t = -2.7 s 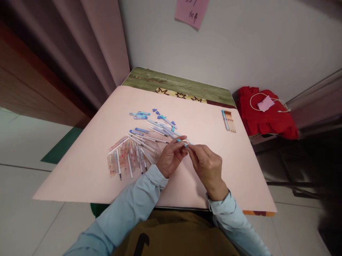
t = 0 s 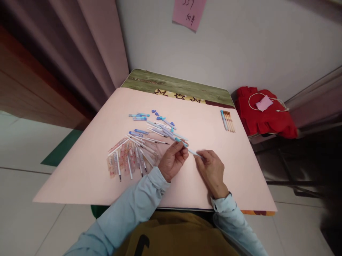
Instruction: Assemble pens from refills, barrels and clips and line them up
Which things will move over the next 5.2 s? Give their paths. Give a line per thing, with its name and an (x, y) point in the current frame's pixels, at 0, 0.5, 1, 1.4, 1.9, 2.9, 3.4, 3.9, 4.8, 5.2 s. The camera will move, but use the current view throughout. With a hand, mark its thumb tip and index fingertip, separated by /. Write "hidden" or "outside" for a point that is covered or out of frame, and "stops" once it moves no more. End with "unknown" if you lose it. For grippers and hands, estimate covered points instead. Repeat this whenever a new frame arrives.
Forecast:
light blue pen barrel: (193, 152) (192, 152) (191, 151) (190, 151) (192, 153) (191, 152) (199, 152) (200, 154) (193, 149) (185, 146)
light blue pen cap with clip: (182, 143) (187, 153) (182, 147) (180, 143) (178, 139) (179, 139) (180, 138) (180, 140) (175, 137) (176, 135)
white pen refill: hidden hidden (169, 138) (185, 141) (186, 145) (186, 146) (192, 143) hidden hidden hidden
left hand: (183, 143)/(182, 142) (187, 156)/(191, 153) (183, 148)/(187, 148) (185, 144)/(188, 142) (177, 139)/(179, 137) (183, 141)/(185, 139) (178, 138)/(180, 138) (187, 143)/(188, 142) (183, 140)/(183, 140) (182, 139)/(184, 140)

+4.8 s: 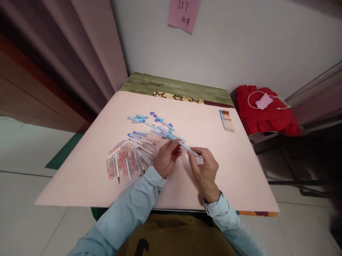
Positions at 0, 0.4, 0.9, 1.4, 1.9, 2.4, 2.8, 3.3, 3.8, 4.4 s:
light blue pen barrel: (190, 150) (183, 147) (186, 149) (186, 149) (184, 149) (184, 149) (184, 150) (188, 154) (191, 159) (193, 152)
light blue pen cap with clip: (172, 138) (173, 136) (172, 136) (172, 136) (173, 136) (172, 136) (174, 136) (174, 139) (181, 144) (184, 136)
left hand: (180, 141)/(180, 141) (179, 140)/(181, 141) (177, 139)/(180, 140) (178, 139)/(180, 141) (180, 140)/(181, 142) (179, 140)/(180, 141) (181, 142)/(182, 144) (182, 145)/(183, 147) (189, 150)/(192, 155) (192, 143)/(192, 146)
right hand: (191, 153)/(191, 151) (189, 152)/(188, 154) (189, 155)/(190, 153) (188, 155)/(191, 151) (192, 154)/(188, 156) (191, 155)/(188, 158) (190, 154)/(186, 162) (188, 156)/(189, 156) (194, 163)/(189, 166) (192, 157)/(193, 159)

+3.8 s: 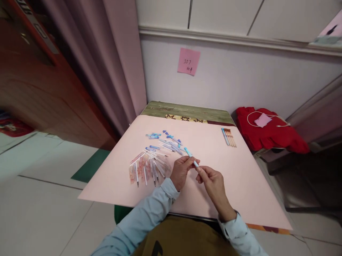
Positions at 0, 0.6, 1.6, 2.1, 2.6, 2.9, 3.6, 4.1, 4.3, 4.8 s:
light blue pen barrel: (196, 164) (199, 159) (185, 151) (189, 155) (196, 154) (196, 154) (192, 153) (190, 154) stops
light blue pen cap with clip: (188, 152) (192, 146) (181, 140) (187, 143) (194, 143) (195, 142) (184, 144) stops
small blue pen topper: hidden hidden hidden hidden hidden hidden (179, 133) (181, 136) (181, 137) (184, 138)
left hand: (195, 157)/(197, 161) (197, 152)/(197, 155) (185, 147)/(186, 152) (184, 146)/(184, 149) (181, 143)/(178, 145) (182, 137)/(180, 138) (179, 134)/(181, 136) (182, 138)/(183, 138) (183, 138)/(184, 139) (187, 138)/(187, 140)
right hand: (198, 167)/(195, 171) (197, 163)/(198, 166) (184, 160)/(185, 164) (190, 157)/(189, 163) (195, 156)/(194, 162) (195, 157)/(193, 160) (193, 156)/(191, 159) (192, 159)/(190, 161) (190, 161)/(189, 161) (190, 162)/(191, 164)

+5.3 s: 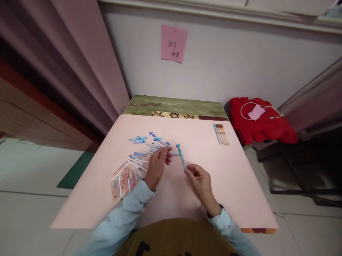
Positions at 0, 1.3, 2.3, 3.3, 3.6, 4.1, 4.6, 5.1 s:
light blue pen barrel: (184, 166) (215, 134) (216, 140) stops
light blue pen cap with clip: (181, 154) (214, 128) stops
small blue pen topper: (178, 146) (213, 125) stops
light blue pen barrel: (175, 154) (175, 154) (175, 154) (175, 157) (175, 158) (183, 156) (178, 163) (175, 163)
left hand: (169, 150)/(174, 152) (186, 183)/(188, 186) (187, 184)/(190, 185) (188, 186)/(190, 186) (187, 186)/(190, 187) (187, 164)/(186, 165) (177, 159)/(177, 162) (177, 160)/(175, 165)
right hand: (187, 169)/(186, 169) (216, 137)/(217, 137) (185, 159)/(184, 161) (181, 159)/(181, 153) (183, 159)/(181, 158) (192, 154)/(189, 154) (184, 160)/(182, 159) (178, 164)/(178, 161)

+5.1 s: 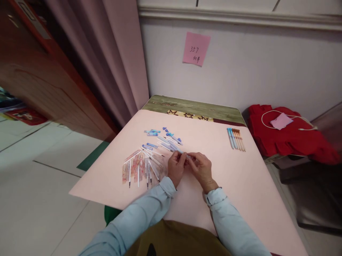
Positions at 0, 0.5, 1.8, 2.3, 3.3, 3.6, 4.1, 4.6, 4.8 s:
light blue pen barrel: (185, 154) (184, 155) (188, 151) (186, 155) (185, 153) (185, 153) (185, 153) (189, 148) (195, 145)
light blue pen cap with clip: hidden hidden hidden (156, 131) (156, 131) (156, 131) (160, 129) (171, 122) (182, 136)
left hand: (187, 153)/(185, 158) (186, 154)/(185, 157) (162, 138)/(162, 137) (148, 134)/(148, 133) (146, 132)/(149, 131) (148, 131)/(151, 130) (156, 128)/(159, 127) (171, 125)/(170, 124) (183, 136)/(182, 136)
right hand: (188, 157)/(188, 156) (188, 159)/(187, 157) (192, 155)/(191, 153) (191, 156)/(190, 155) (191, 155)/(190, 155) (190, 155)/(189, 154) (191, 154)/(189, 154) (193, 152)/(192, 152) (198, 150)/(196, 151)

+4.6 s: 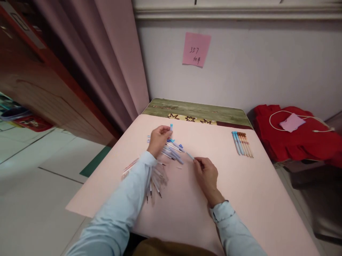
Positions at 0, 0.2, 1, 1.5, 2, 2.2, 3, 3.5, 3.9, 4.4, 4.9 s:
light blue pen barrel: (191, 157) (197, 154) (201, 155) (195, 157) (197, 156) (197, 156) (197, 155) (195, 156) (195, 156) stops
light blue pen cap with clip: (172, 129) (183, 144) (197, 183) (190, 182) (185, 185) stops
left hand: (172, 132)/(170, 131) (185, 144)/(183, 144) (197, 181)/(197, 172) (193, 183)/(189, 174) (186, 171)/(184, 170) (179, 150)/(180, 152) (186, 141)/(187, 141) (174, 133)/(173, 136) (180, 136)/(178, 138) (177, 138)/(178, 141) (180, 138)/(181, 140)
right hand: (196, 161)/(194, 160) (201, 159)/(199, 159) (203, 161)/(205, 155) (200, 164)/(199, 158) (202, 163)/(201, 158) (202, 162)/(201, 158) (201, 162)/(201, 157) (201, 164)/(199, 159) stops

